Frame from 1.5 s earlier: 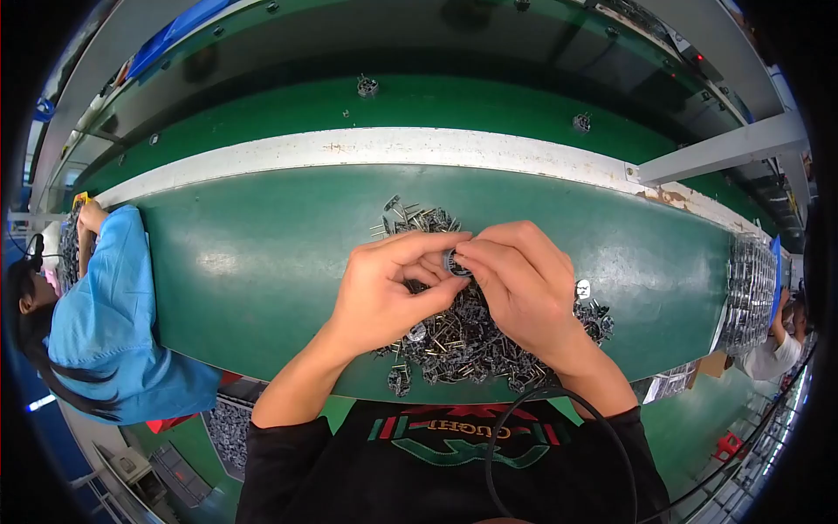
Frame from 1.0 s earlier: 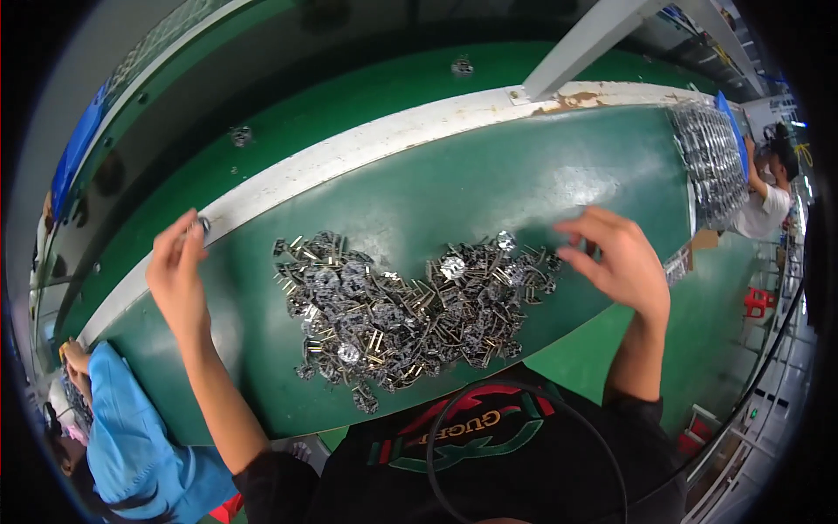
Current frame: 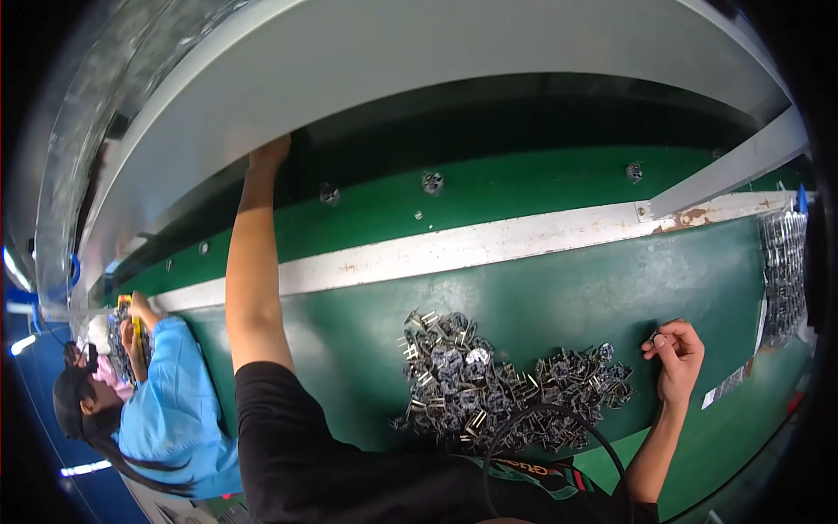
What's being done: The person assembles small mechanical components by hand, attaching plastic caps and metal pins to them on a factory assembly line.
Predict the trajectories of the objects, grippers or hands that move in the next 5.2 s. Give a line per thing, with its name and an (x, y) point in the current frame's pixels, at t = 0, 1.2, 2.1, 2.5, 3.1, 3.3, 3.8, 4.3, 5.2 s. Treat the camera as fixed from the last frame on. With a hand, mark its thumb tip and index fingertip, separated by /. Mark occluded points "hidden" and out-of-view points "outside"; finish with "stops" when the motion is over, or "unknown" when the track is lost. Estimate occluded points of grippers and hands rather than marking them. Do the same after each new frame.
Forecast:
gray plastic cap: hidden (482, 341) (461, 345) (376, 282) (632, 216) stops
gray plastic cap: hidden hidden hidden hidden hidden hidden (396, 309) (504, 384) (531, 387)
black insert with metal pins: (657, 339) (489, 366) (478, 347) hidden hidden hidden hidden hidden hidden
black insert with metal pins: hidden hidden hidden hidden (607, 335) (603, 338) (600, 312) (569, 321) (540, 349)
left hand: (283, 123)/(282, 113) (460, 369)/(477, 331) (461, 370)/(461, 330) (354, 236)/(349, 220) (284, 98)/(283, 78) (293, 100)/(297, 87) (328, 263)/(330, 263) (467, 333)/(472, 300) (518, 360)/(517, 313)
right hand: (659, 337)/(661, 331) (499, 365)/(507, 364) (493, 366)/(493, 355) (616, 359)/(598, 346) (615, 335)/(608, 328) (611, 337)/(604, 327) (606, 312)/(604, 306) (575, 317)/(576, 309) (546, 349)/(551, 339)

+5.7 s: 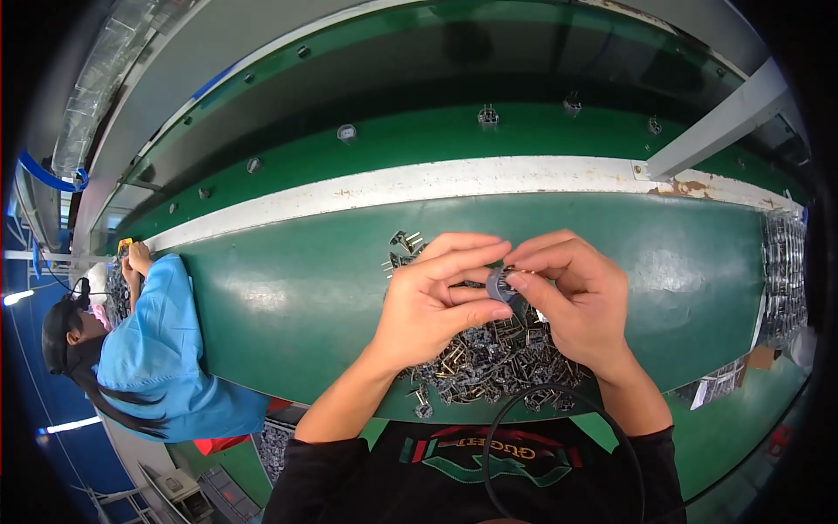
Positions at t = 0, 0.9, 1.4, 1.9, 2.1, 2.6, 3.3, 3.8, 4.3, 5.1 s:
gray plastic cap: (500, 284) (491, 282) (500, 111) (518, 76) stops
gray plastic cap: (347, 132) (347, 132) (398, 121) (427, 115) (428, 115) (503, 247) (488, 206) (438, 121) stops
gray plastic cap: (254, 165) (254, 165) (254, 165) (254, 165) (254, 165) (254, 165) (254, 165) (322, 142) (381, 129) (511, 253)
black insert with metal pins: (511, 279) (494, 285) hidden hidden hidden hidden hidden hidden hidden hidden
black insert with metal pins: hidden hidden (575, 262) (595, 237) (568, 232) (513, 247) hidden hidden hidden hidden
left hand: (499, 304)/(505, 246) (495, 304)/(485, 267) (452, 102)/(445, 95) (423, 111)/(426, 91) (422, 128)/(420, 104) (499, 270)/(509, 222) (475, 202)/(480, 185) (398, 114)/(388, 99) (391, 139)/(390, 113) (520, 283)/(515, 214)
right hand: (518, 275)/(521, 262) (508, 279)/(507, 270) (597, 257)/(575, 248) (599, 237)/(591, 227) (572, 231)/(568, 222) (522, 243)/(524, 233) (522, 249)/(510, 225) (497, 258)/(467, 241) (530, 236)/(520, 223) (522, 255)/(524, 242)

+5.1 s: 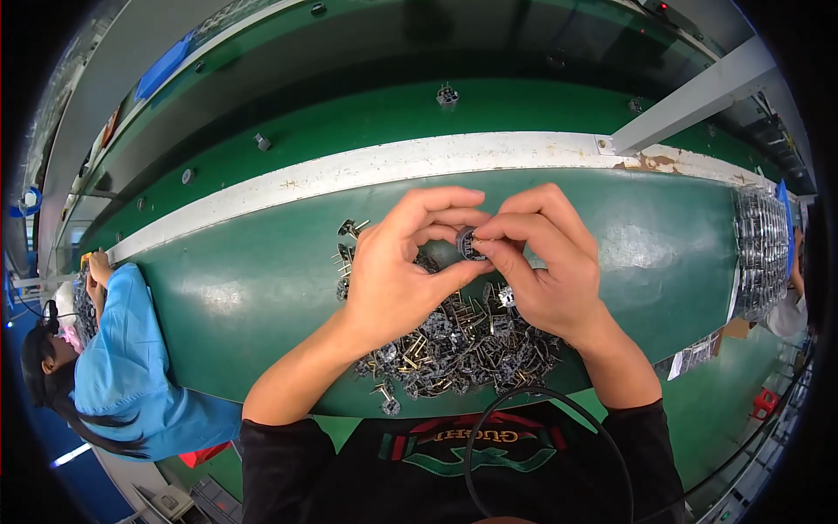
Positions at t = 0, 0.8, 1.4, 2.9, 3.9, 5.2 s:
gray plastic cap: (469, 244) (427, 91) (478, 82) stops
gray plastic cap: (262, 141) (262, 141) (315, 117) (367, 261) (562, 99) (562, 99)
black insert with metal pins: hidden (581, 349) (615, 296) (408, 256) hidden hidden
left hand: (483, 271)/(474, 197) (391, 99)/(390, 89) (313, 136)/(309, 120) (393, 263)/(403, 226) (259, 43)/(251, 35) (415, 237)/(433, 201)
right hand: (484, 240)/(485, 227) (601, 353)/(615, 309) (616, 305)/(622, 295) (428, 266)/(415, 256) (626, 284)/(636, 281) (474, 229)/(478, 214)

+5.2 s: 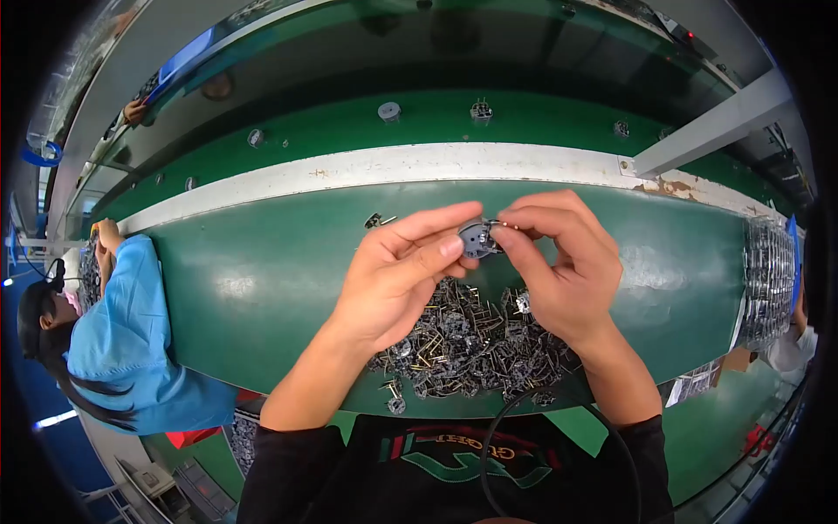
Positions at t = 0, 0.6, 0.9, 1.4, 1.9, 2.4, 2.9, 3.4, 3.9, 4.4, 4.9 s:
gray plastic cap: (473, 240) (470, 265) (472, 264) (402, 118) (467, 101) (521, 92) stops
gray plastic cap: (389, 111) (389, 111) (389, 111) (389, 111) (389, 111) (449, 143) (421, 231) (449, 243) (450, 254) (443, 208) (475, 73)
black insert with metal pins: (490, 236) (481, 259) (476, 259) hidden hidden hidden hidden hidden hidden hidden hidden
black insert with metal pins: hidden hidden hidden hidden (585, 344) (621, 314) (509, 220) (493, 250) (473, 264) hidden hidden
left hand: (447, 235)/(466, 203) (443, 245)/(475, 232) (446, 247)/(468, 228) (406, 119)/(408, 104) (448, 93)/(444, 65) (459, 163)/(465, 143) (418, 248)/(429, 194) (445, 268)/(452, 218) (454, 283)/(465, 237) (430, 205)/(438, 184) (407, 82)/(418, 59)
right hand: (503, 232)/(510, 218) (493, 255)/(494, 242) (485, 258)/(486, 241) (600, 192)/(592, 164) (579, 369)/(593, 349) (628, 323)/(617, 293) (516, 223)/(506, 199) (495, 254)/(499, 235) (478, 260)/(477, 247) (543, 255)/(518, 223) (617, 289)/(602, 271)

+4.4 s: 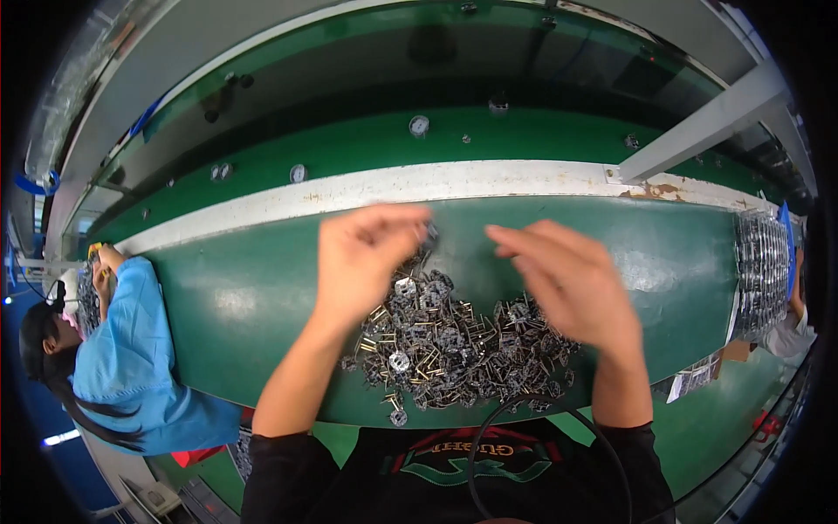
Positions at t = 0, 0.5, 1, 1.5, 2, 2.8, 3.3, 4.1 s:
gray plastic cap: (427, 236) (452, 101) stops
gray plastic cap: (419, 126) (419, 126) (464, 172) (484, 255) (475, 232) (458, 166) (490, 93) (490, 93)
black insert with metal pins: hidden (594, 287) (579, 261) (500, 255) (491, 237) hidden hidden hidden
black insert with metal pins: hidden hidden hidden hidden hidden hidden (565, 322) (543, 236)
left hand: (418, 226)/(425, 205) (390, 103)/(401, 79) (468, 184)/(470, 157) (492, 276)/(486, 234) (489, 253)/(488, 215) (461, 166)/(461, 149) (322, 67)/(315, 69) (401, 234)/(404, 192)
right hand: (529, 269)/(502, 241) (607, 294)/(591, 277) (575, 256)/(582, 247) (503, 251)/(505, 241) (503, 244)/(504, 226) (537, 243)/(530, 212) (572, 332)/(573, 311) (561, 250)/(553, 235)

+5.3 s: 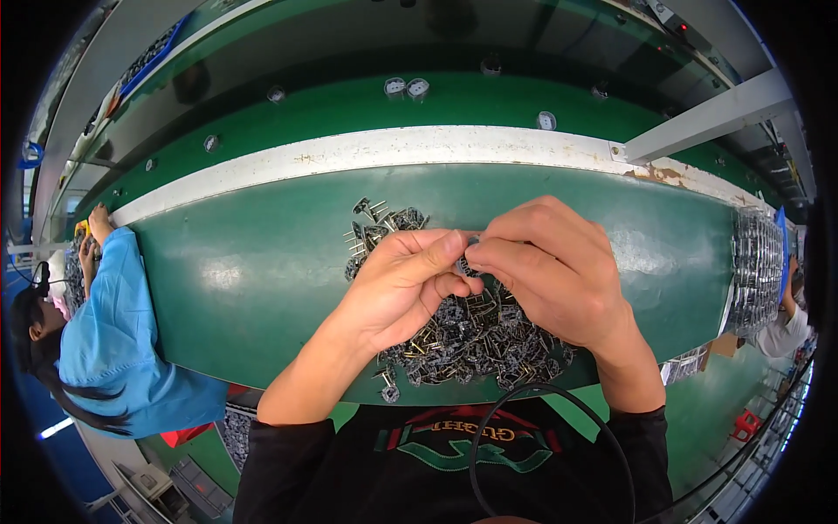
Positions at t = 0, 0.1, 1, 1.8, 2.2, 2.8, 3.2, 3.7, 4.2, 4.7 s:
gray plastic cap: (467, 258) (470, 254) (388, 47) (518, 62) stops
gray plastic cap: (546, 121) (546, 121) (546, 121) (565, 118) (509, 180) (508, 189) (500, 226) (506, 241) (506, 212) (477, 100)
black insert with metal pins: hidden hidden (575, 271) (619, 255) (567, 215) (558, 225) (551, 233) (536, 244) hidden hidden
left hand: (442, 228)/(479, 243) (445, 228)/(481, 245) (352, 49)/(352, 48) (581, 134)/(596, 121) (553, 207)/(561, 178) (525, 194)/(536, 173) (514, 250)/(531, 195) (510, 269)/(538, 218) (530, 232)/(549, 194) (502, 91)/(496, 82)
right hand: (497, 266)/(487, 245) (499, 265)/(488, 242) (597, 285)/(596, 265) (619, 269)/(624, 238) (577, 247)/(577, 199) (558, 258)/(548, 233) (555, 235)/(571, 216) (545, 245)/(554, 230) (562, 227)/(558, 198) (587, 322)/(582, 307)

